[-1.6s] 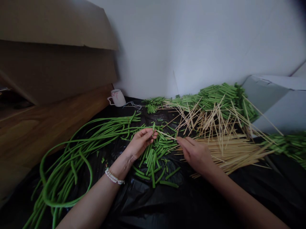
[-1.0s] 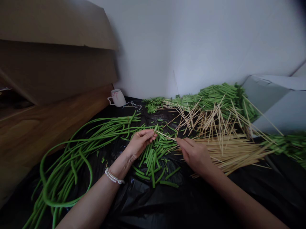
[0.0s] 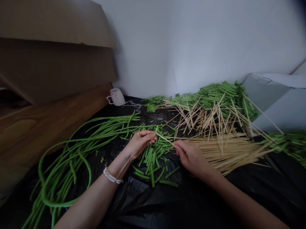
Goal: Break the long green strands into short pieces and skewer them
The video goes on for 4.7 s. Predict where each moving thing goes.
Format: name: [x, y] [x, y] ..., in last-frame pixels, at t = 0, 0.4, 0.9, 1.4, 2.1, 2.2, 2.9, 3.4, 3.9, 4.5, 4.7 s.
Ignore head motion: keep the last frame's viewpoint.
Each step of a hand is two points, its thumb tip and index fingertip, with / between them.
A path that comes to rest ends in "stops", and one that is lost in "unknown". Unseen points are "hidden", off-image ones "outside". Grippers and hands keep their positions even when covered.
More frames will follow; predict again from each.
bamboo skewer: [168, 141] [169, 141] [168, 142] [167, 142] [167, 140] [170, 135] [170, 137] [170, 136] [168, 140] stops
short green stem piece: [156, 130] [156, 131] [156, 132] [155, 130] [164, 137] [169, 133] [169, 135] [168, 134] [165, 137] stops
short green stem piece: hidden hidden hidden hidden hidden hidden hidden [154, 135] [151, 131] [152, 129] [151, 127]
left hand: [157, 135]/[157, 134] [157, 136]/[157, 135] [158, 136]/[157, 136] [156, 134]/[155, 134] [163, 141]/[163, 140] [162, 140]/[161, 141] [160, 151]/[157, 150] [155, 134]/[154, 135] [151, 132]/[151, 128] stops
right hand: [177, 146]/[173, 150] [177, 147]/[173, 149] [174, 147]/[173, 153] [173, 147]/[169, 151] [174, 145]/[170, 149] [177, 142]/[172, 145] [177, 143]/[172, 143] [177, 142]/[172, 143] [175, 146]/[170, 147] stops

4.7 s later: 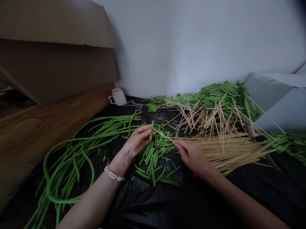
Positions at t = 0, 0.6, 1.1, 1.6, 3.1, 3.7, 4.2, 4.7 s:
short green stem piece: [153, 127] [154, 128] [154, 128] [155, 130] [166, 134] [165, 134] [164, 137] [164, 138]
left hand: [153, 131]/[152, 126] [154, 132]/[153, 128] [155, 132]/[154, 131] [156, 134]/[155, 133] [150, 137]/[151, 134] [150, 129]/[151, 128] [153, 131]/[154, 128] [153, 131]/[153, 128]

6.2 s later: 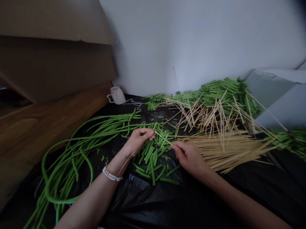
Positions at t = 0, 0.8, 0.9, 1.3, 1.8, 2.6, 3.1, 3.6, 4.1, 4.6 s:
bamboo skewer: [167, 141] [166, 141] [166, 141] [171, 134] [170, 135] [169, 137] [167, 140] stops
short green stem piece: [165, 139] [164, 138] [164, 138] [169, 132] [168, 133] [167, 135] [165, 137] stops
short green stem piece: [164, 137] [162, 136] [162, 136] [167, 131] [166, 132] [165, 133] [163, 136] stops
short green stem piece: [154, 128] [161, 134] [161, 135] [165, 129] [164, 131] [163, 132] [161, 135] stops
left hand: [156, 132]/[156, 134] [163, 140]/[161, 141] [164, 141]/[161, 142] [155, 138]/[151, 141] [154, 146]/[151, 143] [150, 128]/[150, 128] [149, 129]/[150, 124] [150, 131]/[152, 126] [153, 131]/[154, 127] [153, 131]/[152, 130]
right hand: [174, 146]/[171, 153] [172, 145]/[169, 150] [173, 146]/[169, 150] [179, 141]/[173, 142] [177, 142]/[172, 143] [177, 143]/[172, 145] [174, 146]/[170, 147] stops

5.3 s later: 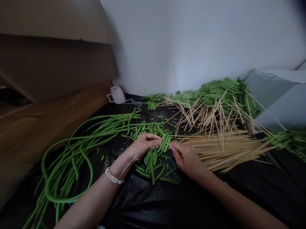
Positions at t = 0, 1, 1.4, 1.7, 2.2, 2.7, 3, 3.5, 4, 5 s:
bamboo skewer: [165, 143] [168, 134] [167, 134] [167, 133] [166, 137] stops
short green stem piece: [167, 144] [163, 130] [162, 130] [163, 130] [160, 133] stops
short green stem piece: [165, 142] [161, 129] [161, 129] [161, 128] [159, 132] stops
short green stem piece: [164, 141] [159, 128] [159, 128] [159, 127] [157, 131] stops
short green stem piece: [162, 140] [157, 127] [157, 127] [157, 127] [155, 130] stops
left hand: [162, 141]/[161, 140] [154, 145]/[152, 144] [153, 145]/[152, 145] [154, 133]/[152, 134] [147, 127]/[146, 123] [149, 129]/[150, 126] [147, 128]/[147, 124] [147, 128]/[148, 123] [148, 128]/[148, 124] [151, 131]/[149, 129]
right hand: [172, 146]/[169, 153] [176, 141]/[172, 142] [175, 142]/[172, 144] [176, 141]/[172, 143] [174, 143]/[170, 145] [174, 144]/[170, 147] [174, 144]/[170, 147] [174, 144]/[171, 149] stops

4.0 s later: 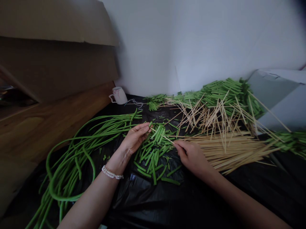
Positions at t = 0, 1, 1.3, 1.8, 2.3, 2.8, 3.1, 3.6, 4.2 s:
bamboo skewer: [167, 139] [166, 139] [167, 139] [167, 138] [171, 133] [170, 134] [168, 136] [167, 128] [229, 105]
short green stem piece: [162, 135] [162, 136] [162, 136] [162, 134] [167, 130] [166, 130] [163, 132] [148, 120] hidden
short green stem piece: [160, 134] [160, 134] [160, 134] [160, 133] [165, 128] [164, 129] [161, 131] [146, 119] hidden
short green stem piece: [158, 132] [158, 133] [158, 133] [158, 131] [163, 127] [162, 128] [159, 130] [144, 118] hidden
short green stem piece: [156, 132] [156, 132] [156, 132] [156, 131] [161, 126] [160, 127] [157, 129] [143, 118] hidden
short green stem piece: [150, 125] [153, 128] [153, 129] [155, 129] [159, 125] [158, 126] [155, 129] [141, 117] hidden
left hand: [150, 128]/[149, 124] [153, 131]/[151, 130] [154, 132]/[153, 131] [159, 134]/[156, 136] [157, 141]/[153, 143] [154, 140]/[152, 140] [159, 143]/[161, 133] [147, 124]/[146, 123] [150, 125]/[153, 122]
right hand: [176, 145]/[172, 150] [175, 146]/[172, 151] [175, 146]/[172, 151] [176, 144]/[172, 147] [179, 140]/[174, 141] [178, 141]/[174, 143] [177, 143]/[173, 144] [184, 139]/[178, 138] [223, 111]/[219, 112]

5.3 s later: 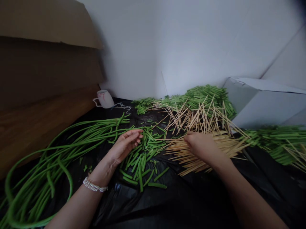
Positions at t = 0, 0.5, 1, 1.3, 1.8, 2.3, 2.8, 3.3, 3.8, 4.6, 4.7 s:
bamboo skewer: hidden hidden hidden hidden hidden hidden hidden hidden [176, 139] [161, 137] [160, 136]
left hand: [140, 134]/[142, 131] [139, 134]/[142, 131] [140, 134]/[142, 132] [139, 134]/[142, 132] [140, 135]/[142, 132] [140, 135]/[143, 132] [140, 135]/[143, 133] [141, 135]/[144, 133] [142, 136]/[145, 133] [142, 136]/[141, 138] [135, 131]/[134, 133]
right hand: [192, 142]/[189, 145] [189, 143]/[186, 145] [188, 143]/[186, 145] [188, 143]/[188, 146] [189, 143]/[188, 146] [187, 144]/[186, 146] [188, 143]/[186, 145] [184, 142]/[182, 143] [186, 142]/[185, 145] [169, 144]/[164, 139] [172, 139]/[169, 138]

